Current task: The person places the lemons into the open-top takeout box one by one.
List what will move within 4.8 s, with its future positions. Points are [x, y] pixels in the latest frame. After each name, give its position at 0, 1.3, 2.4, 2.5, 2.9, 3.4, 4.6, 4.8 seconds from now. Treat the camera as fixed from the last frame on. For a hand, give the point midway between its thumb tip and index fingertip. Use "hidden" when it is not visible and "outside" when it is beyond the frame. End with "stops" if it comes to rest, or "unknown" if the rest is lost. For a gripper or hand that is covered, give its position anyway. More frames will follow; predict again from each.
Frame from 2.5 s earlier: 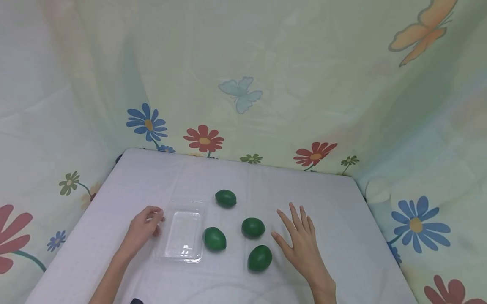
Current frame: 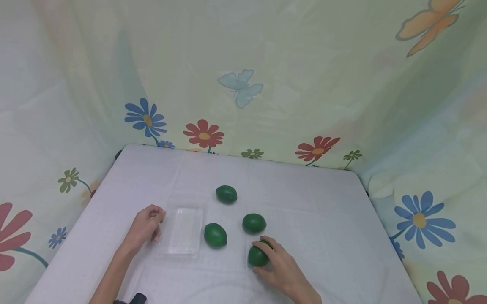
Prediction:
green lemon: [259, 254] [191, 235] stops
right hand: [264, 257] [197, 239] [197, 242] [197, 240] [205, 232] [229, 230] [222, 234] [226, 235]

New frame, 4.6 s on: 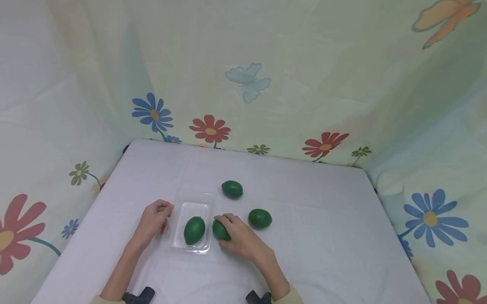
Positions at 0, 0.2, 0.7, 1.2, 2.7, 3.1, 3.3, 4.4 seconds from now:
green lemon: [222, 230] [225, 230] [229, 224] [218, 210] [199, 207] stops
right hand: [228, 229] [232, 230] [236, 224] [224, 212] [206, 210] [213, 212] [225, 212] [260, 219]

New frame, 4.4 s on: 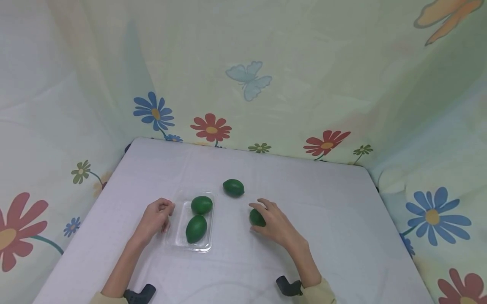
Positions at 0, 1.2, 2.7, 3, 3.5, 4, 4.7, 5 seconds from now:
green lemon: [259, 218] [250, 215] [184, 209] stops
right hand: [262, 217] [254, 216] [190, 210] [187, 213] [189, 214] [213, 209] [245, 195] [245, 189]

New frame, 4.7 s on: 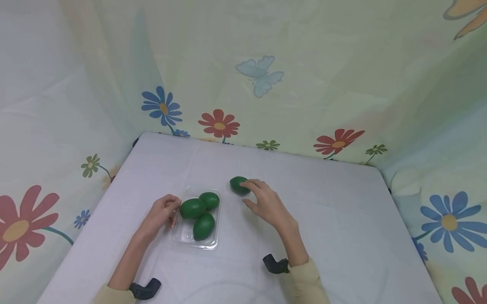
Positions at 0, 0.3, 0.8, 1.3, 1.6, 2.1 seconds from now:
green lemon: [240, 185] [240, 185] [239, 185] [238, 185] [235, 186] [211, 188]
right hand: [253, 194] [252, 188] [246, 184] [246, 185] [243, 186] [218, 189]

